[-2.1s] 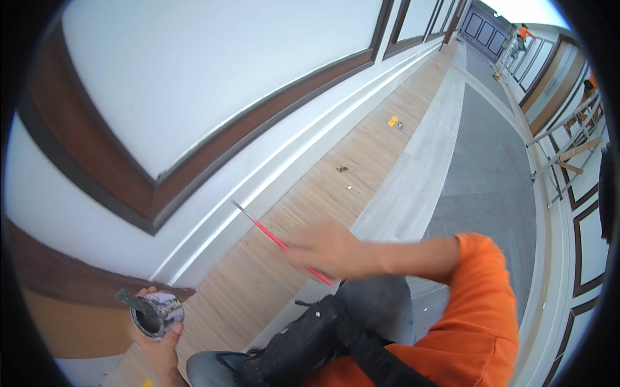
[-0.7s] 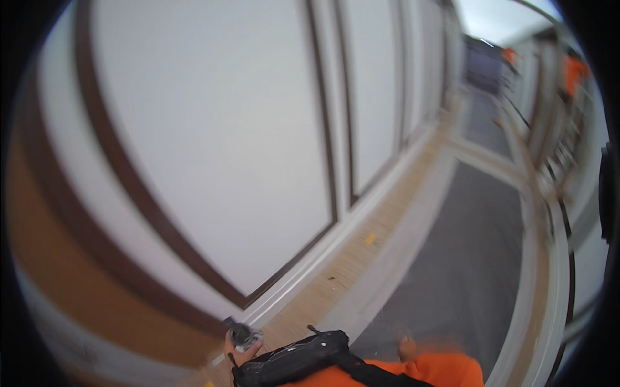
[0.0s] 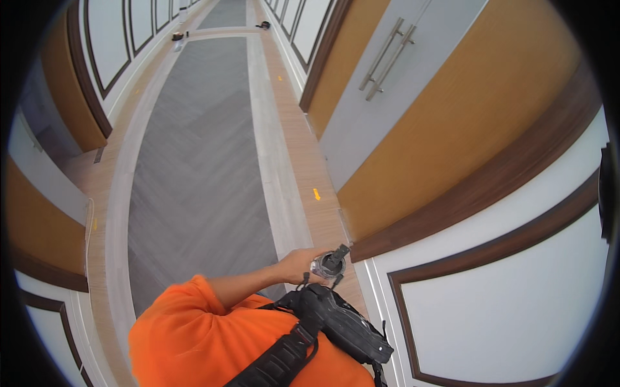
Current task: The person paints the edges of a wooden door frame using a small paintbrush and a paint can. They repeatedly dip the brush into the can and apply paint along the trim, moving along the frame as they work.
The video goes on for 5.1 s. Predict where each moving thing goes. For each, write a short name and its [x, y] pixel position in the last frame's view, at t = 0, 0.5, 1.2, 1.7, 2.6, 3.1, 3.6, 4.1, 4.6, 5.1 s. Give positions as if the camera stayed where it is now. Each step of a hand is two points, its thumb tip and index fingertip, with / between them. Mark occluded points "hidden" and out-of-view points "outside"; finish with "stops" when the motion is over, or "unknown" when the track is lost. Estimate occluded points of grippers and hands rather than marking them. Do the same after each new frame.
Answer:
small paint can with stirrer: [328, 265] [246, 187] [210, 98] [199, 61] [195, 25] [216, 19] [237, 12] [253, 6] [260, 6] [271, 6]
thin red paintbrush: hidden hidden hidden [283, 81] hidden hidden [276, 45] [270, 2] [272, 3] outside
left hand: [325, 285]/[333, 252] [252, 201]/[245, 176] [216, 102]/[210, 95] [206, 63]/[199, 60] [196, 25]/[193, 24] [218, 18]/[215, 17] [239, 13]/[237, 11] [255, 6]/[254, 5] [260, 7]/[261, 6] [270, 6]/[272, 6]
right hand: [371, 327]/[367, 327] [349, 293]/[346, 296] [318, 225]/[319, 228] [273, 83]/[273, 87] [260, 69]/[263, 72] [256, 42]/[257, 45] [274, 44]/[273, 46] [271, 1]/[271, 2] [274, 2]/[273, 3] outside

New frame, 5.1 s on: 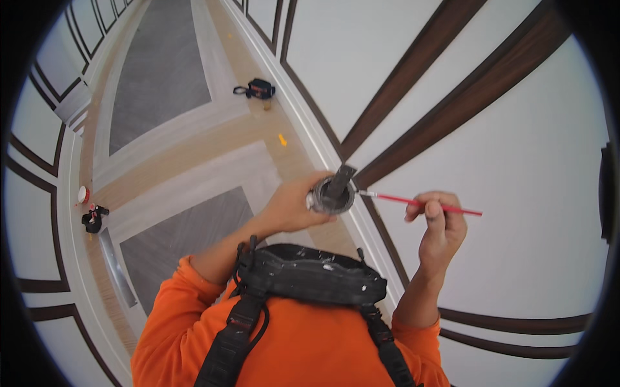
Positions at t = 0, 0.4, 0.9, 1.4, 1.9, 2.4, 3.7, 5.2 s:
small paint can with stirrer: [331, 195] [342, 174] [352, 204] [352, 234] [344, 261] [351, 257] [336, 247] [344, 248]
thin red paintbrush: [418, 203] [403, 172] [399, 219] [386, 261] [353, 278] [361, 272] [372, 276] [359, 271]
left hand: [328, 220]/[327, 179] [341, 188]/[348, 154] [345, 217]/[363, 188] [344, 244]/[363, 223] [337, 269]/[352, 253] [343, 265]/[359, 253] [329, 255]/[345, 243] [337, 255]/[351, 242]
right hand: [421, 198]/[414, 195] [397, 166]/[396, 166] [387, 213]/[389, 210] [382, 255]/[384, 255] [364, 283]/[359, 279] [368, 278]/[366, 274] [372, 281]/[374, 279] [362, 278]/[364, 275]

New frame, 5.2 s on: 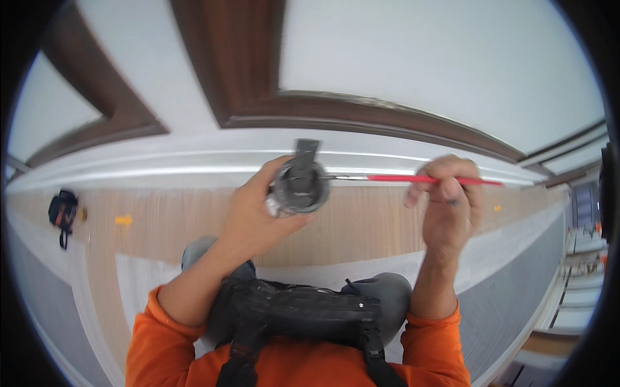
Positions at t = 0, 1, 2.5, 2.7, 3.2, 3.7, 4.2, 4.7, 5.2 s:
thin red paintbrush: [412, 178] [383, 205] [432, 152] [426, 149] [427, 149] [414, 145] [402, 146] [399, 142] [400, 140]
right hand: [447, 182]/[433, 170] [384, 212]/[381, 201] [448, 163]/[442, 151] [437, 156]/[435, 146] [434, 155]/[433, 144] [420, 153]/[420, 141] [402, 152]/[402, 141] [399, 147]/[398, 136] [401, 144]/[399, 133]

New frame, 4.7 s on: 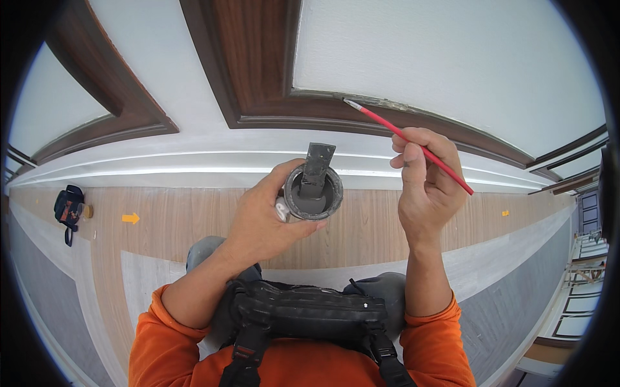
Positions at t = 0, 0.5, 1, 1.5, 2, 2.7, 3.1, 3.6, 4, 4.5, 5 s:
small paint can with stirrer: [312, 193] [312, 194] [311, 194] [311, 193] [317, 198] [317, 189] [318, 187] [332, 169] [344, 168] [332, 173] [330, 174]
thin red paintbrush: [408, 140] [409, 139] [435, 146] [459, 152] [406, 216] [394, 179] [410, 181] [400, 162] [421, 143] [448, 147] [452, 148]
left hand: [320, 224]/[306, 164] [322, 227]/[307, 165] [320, 226]/[307, 165] [319, 225]/[308, 166] [324, 227]/[311, 166] [325, 221]/[311, 161] [328, 217]/[314, 160] [347, 202]/[334, 148] [355, 200]/[342, 147] [342, 203]/[333, 151] [340, 206]/[330, 153]
right hand: [408, 146]/[408, 134] [410, 143]/[408, 132] [436, 148]/[435, 140] [460, 153]/[460, 146] [409, 219]/[408, 209] [427, 166]/[413, 169] [437, 165]/[421, 169] [429, 160]/[418, 161] [447, 158]/[438, 154] [467, 158]/[457, 151] [467, 160]/[460, 153]

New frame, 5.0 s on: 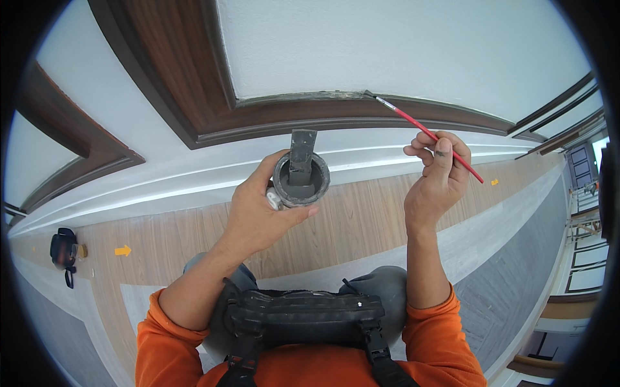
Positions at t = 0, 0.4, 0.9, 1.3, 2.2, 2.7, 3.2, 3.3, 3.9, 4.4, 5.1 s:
small paint can with stirrer: [300, 179] [302, 180] [300, 181] [300, 182] [297, 184] [296, 186] stops
thin red paintbrush: [424, 131] [423, 136] [431, 138] [428, 139] [423, 139] [408, 151] [420, 145] [410, 143] [388, 145] [402, 143] [401, 139]
left hand: [315, 210]/[297, 157] [316, 212]/[298, 158] [313, 213]/[297, 159] [314, 215]/[296, 160] [309, 217]/[291, 161] [309, 220]/[291, 162] [307, 222]/[288, 164] stops
right hand: [443, 140]/[434, 134] [437, 142]/[433, 136] [443, 143]/[441, 137] [437, 143]/[434, 136] [425, 144]/[426, 137] [403, 151]/[404, 143] [418, 148]/[417, 142] [412, 143]/[411, 138] [385, 146]/[386, 138] [398, 147]/[401, 138] [397, 143]/[397, 132]

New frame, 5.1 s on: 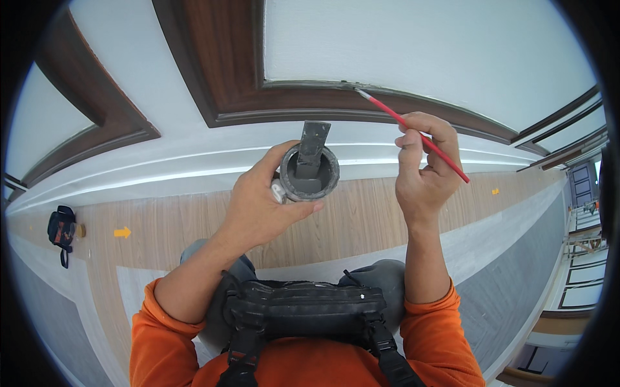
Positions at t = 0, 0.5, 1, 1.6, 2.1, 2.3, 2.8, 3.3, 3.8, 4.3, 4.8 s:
small paint can with stirrer: [308, 173] [309, 172] [310, 172] [310, 173] [310, 174] [310, 174] [308, 174] [308, 173] [306, 175] [301, 176] [296, 176]
thin red paintbrush: [412, 130] [415, 129] [405, 126] [404, 124] [416, 125] [425, 126] [401, 129] [402, 136] [402, 131] [417, 133] [430, 141]
right hand: [408, 133]/[408, 122] [410, 134]/[410, 121] [399, 134]/[396, 120] [399, 132]/[396, 118] [411, 129]/[408, 117] [418, 130]/[416, 118] [403, 135]/[399, 122] [397, 140]/[397, 127] [394, 138]/[392, 123] [413, 138]/[414, 127] [425, 142]/[429, 132]

